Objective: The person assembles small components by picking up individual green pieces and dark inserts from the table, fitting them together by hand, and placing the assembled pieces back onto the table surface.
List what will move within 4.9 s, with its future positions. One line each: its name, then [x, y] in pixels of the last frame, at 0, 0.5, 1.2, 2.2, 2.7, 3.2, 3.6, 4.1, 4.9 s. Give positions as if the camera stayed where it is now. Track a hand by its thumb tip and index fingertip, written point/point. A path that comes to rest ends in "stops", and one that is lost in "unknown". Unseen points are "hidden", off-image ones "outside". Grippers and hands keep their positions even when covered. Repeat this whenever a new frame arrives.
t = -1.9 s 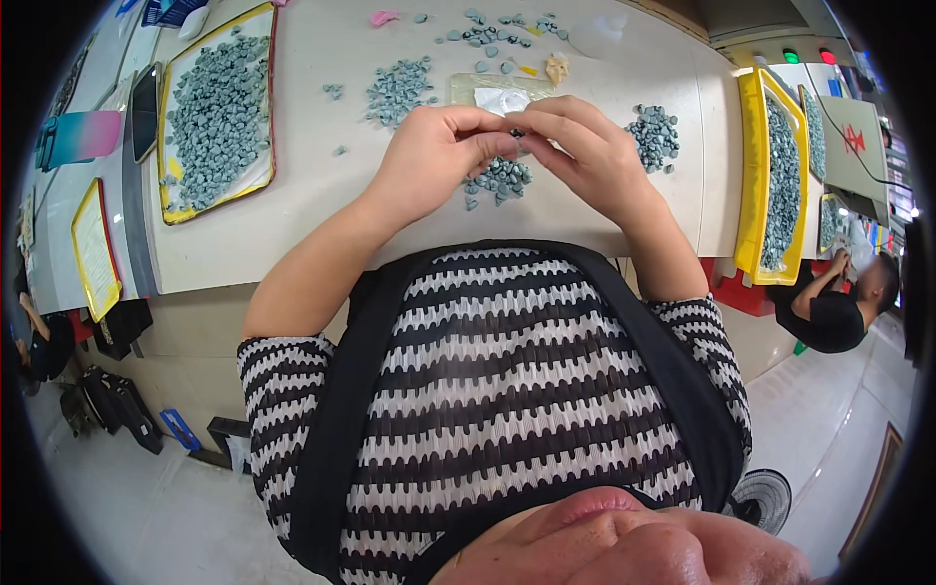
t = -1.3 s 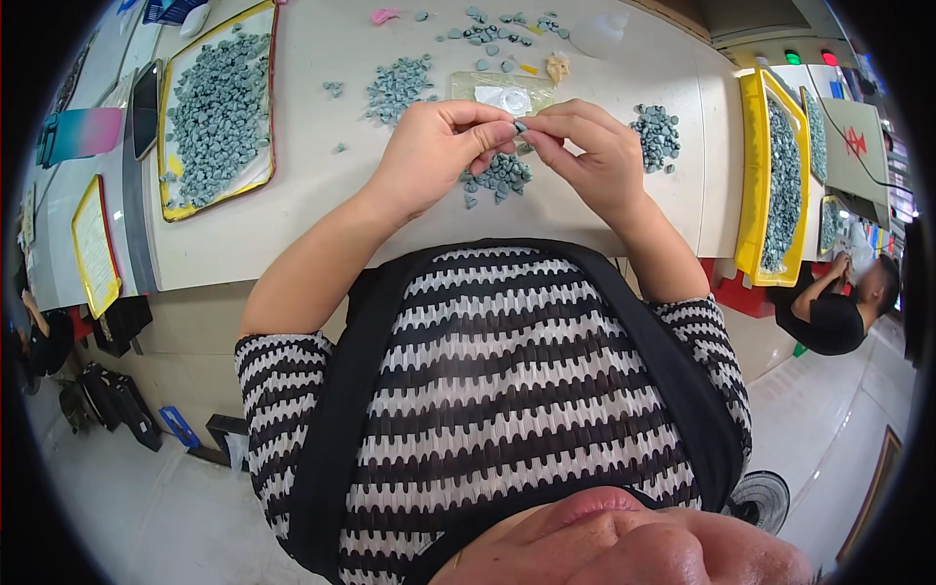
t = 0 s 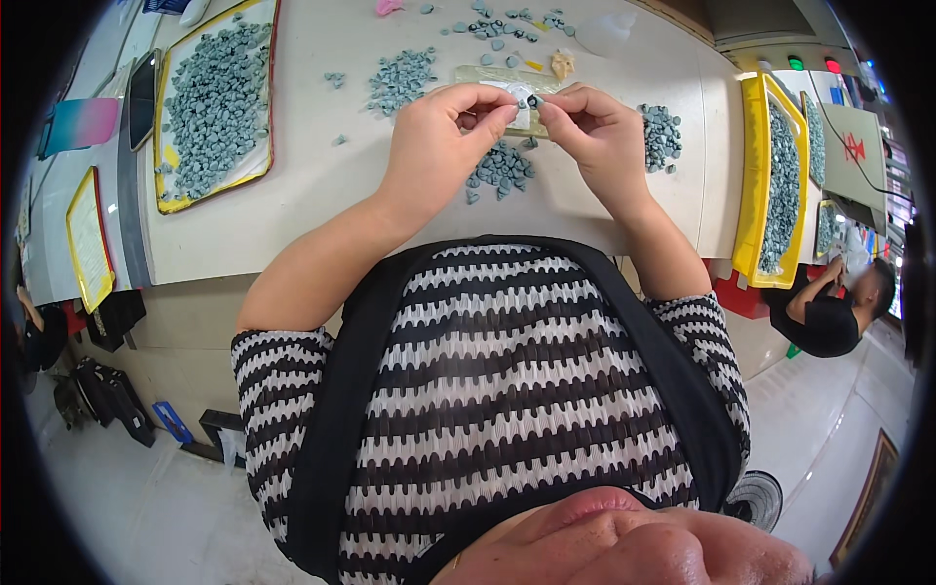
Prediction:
crumpled beige rag: [563, 63] [563, 63] [563, 63] [561, 67] [509, 128] [569, 73] stops
left hand: [510, 115]/[510, 105] [512, 122]/[511, 110] [503, 99]/[501, 100] [507, 123]/[498, 121] [500, 119]/[493, 115] [501, 124]/[494, 123] [488, 131]/[483, 121] [436, 95]/[443, 76] [509, 110]/[518, 101]
right hand: [542, 112]/[538, 109] [533, 122]/[541, 116] [610, 79]/[606, 70] [566, 70]/[562, 53] [541, 139]/[519, 115] [613, 71]/[603, 54] [646, 107]/[645, 96] [645, 106]/[647, 93] [549, 112]/[538, 88]

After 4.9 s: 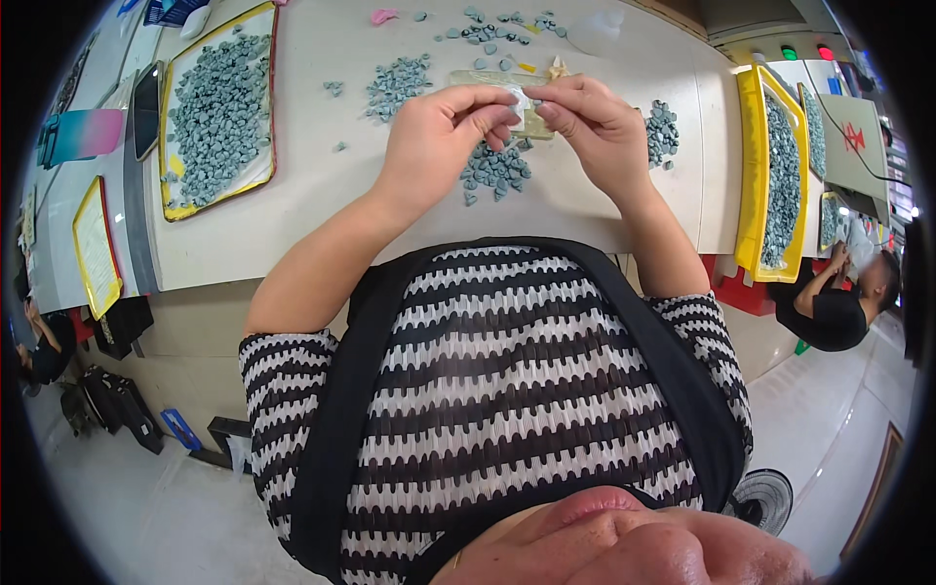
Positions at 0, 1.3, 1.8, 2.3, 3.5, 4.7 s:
small green cone piece: hidden [504, 114] [511, 103] [520, 103] hidden hidden
left hand: [501, 112]/[511, 103] [498, 118]/[491, 114] [502, 113]/[497, 102] [509, 112]/[504, 105] [426, 84]/[435, 70] [512, 123]/[513, 115]
right hand: [541, 112]/[529, 90] [542, 121]/[531, 97] [536, 113]/[536, 106] [530, 116]/[527, 113] [639, 111]/[637, 104] [528, 127]/[524, 100]

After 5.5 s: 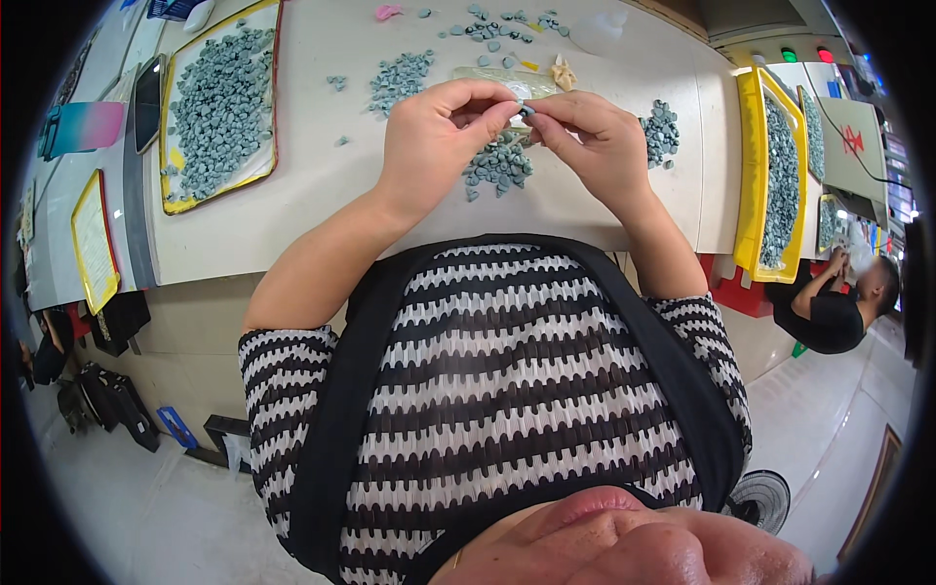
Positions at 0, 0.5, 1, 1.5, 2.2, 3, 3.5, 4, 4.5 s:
small green cone piece: [519, 110] [518, 105] [516, 100] [524, 103] [513, 97] [504, 98] [504, 109] hidden hidden
small dark insert: [526, 111] [528, 96] [534, 95] [530, 103] [518, 98] [508, 98] [507, 110] hidden hidden
small dark insert: hidden hidden hidden hidden hidden hidden hidden [582, 93] [559, 90]
left hand: [508, 113]/[511, 99] [497, 108]/[493, 98] [508, 109]/[504, 100] [511, 110]/[510, 99] [498, 101]/[494, 97] [491, 94]/[491, 97] [496, 104]/[489, 113] [458, 127]/[454, 112] [444, 113]/[448, 100]
right hand: [531, 124]/[528, 106] [553, 117]/[536, 95] [541, 109]/[540, 95] [534, 115]/[529, 107] [618, 112]/[616, 102] [616, 121]/[611, 106] [597, 103]/[599, 96] [588, 98]/[589, 93] [567, 95]/[564, 88]

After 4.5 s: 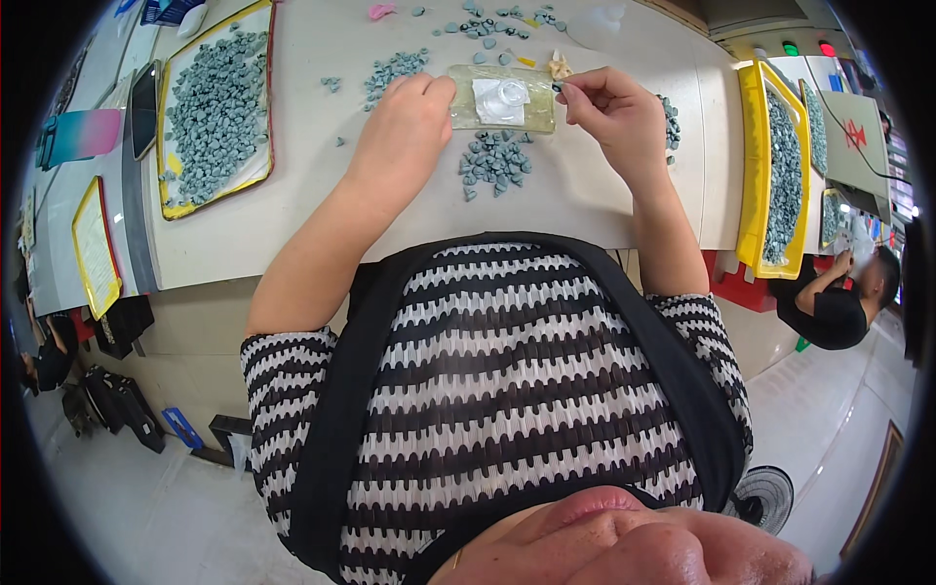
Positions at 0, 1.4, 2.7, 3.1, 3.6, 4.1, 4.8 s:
small green cone piece: hidden hidden [521, 102] [517, 98] [498, 97] hidden hidden
small dark insert: [557, 86] [531, 92] [527, 102] [522, 100] [503, 97] hidden hidden
left hand: [441, 112]/[444, 98] [477, 104]/[470, 95] [507, 109]/[505, 99] [505, 104]/[495, 100] [488, 95]/[481, 95] [508, 154]/[504, 147] [427, 63]/[430, 44]
right hand: [565, 91]/[562, 84] [550, 115]/[539, 93] [526, 115]/[530, 108] [531, 112]/[530, 102] [614, 118]/[605, 109] [635, 121]/[622, 111] [603, 111]/[594, 102]

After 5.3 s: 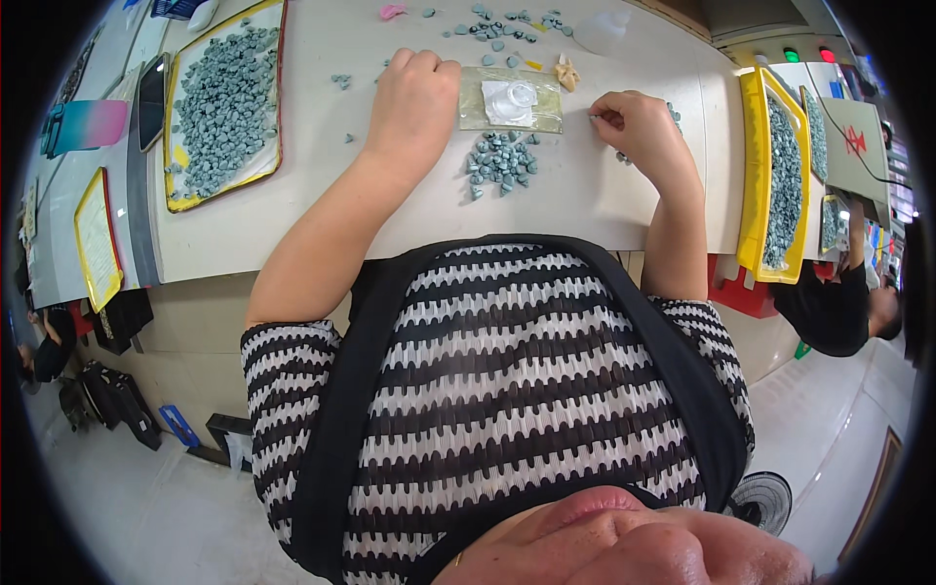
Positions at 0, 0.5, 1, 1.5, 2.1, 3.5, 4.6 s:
small green cone piece: hidden hidden hidden [502, 104] [526, 97] hidden hidden
small dark insert: [594, 118] [560, 111] [553, 108] [533, 95] [536, 96] hidden hidden
left hand: [440, 89]/[447, 82] [445, 98]/[450, 91] [454, 87]/[457, 77] [492, 104]/[491, 97] [517, 106]/[512, 96] [418, 86]/[418, 70] [420, 99]/[428, 93]
right hand: [599, 122]/[596, 114] [570, 118]/[568, 108] [564, 120]/[559, 110] [562, 119]/[543, 95] [543, 106]/[541, 103] [619, 127]/[611, 115] [568, 102]/[561, 88]

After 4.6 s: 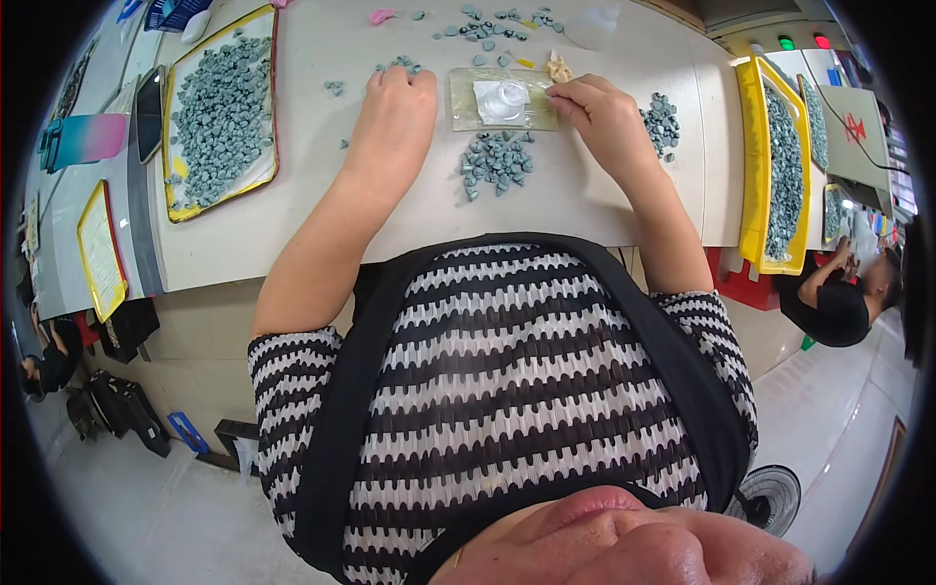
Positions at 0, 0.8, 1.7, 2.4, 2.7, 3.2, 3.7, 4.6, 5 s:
small green cone piece: hidden hidden [508, 100] [528, 103] [534, 104] hidden hidden [545, 85] [549, 87]
small dark insert: hidden [531, 89] [523, 98] [533, 103] [539, 102] hidden hidden [552, 84] [558, 88]
left hand: [413, 103]/[421, 96] [415, 108]/[423, 95] [498, 100]/[493, 94] [512, 108]/[508, 97] [524, 116]/[517, 104] [538, 121]/[536, 111] [533, 111]/[531, 99] [519, 111]/[517, 85] [528, 96]/[536, 79]
right hand: [562, 99]/[554, 86] [549, 110]/[539, 86] [534, 105]/[526, 107] [539, 115]/[536, 110] [546, 115]/[548, 109] [582, 101]/[579, 97] [576, 94]/[572, 90] [568, 91]/[565, 85] [558, 97]/[563, 82]

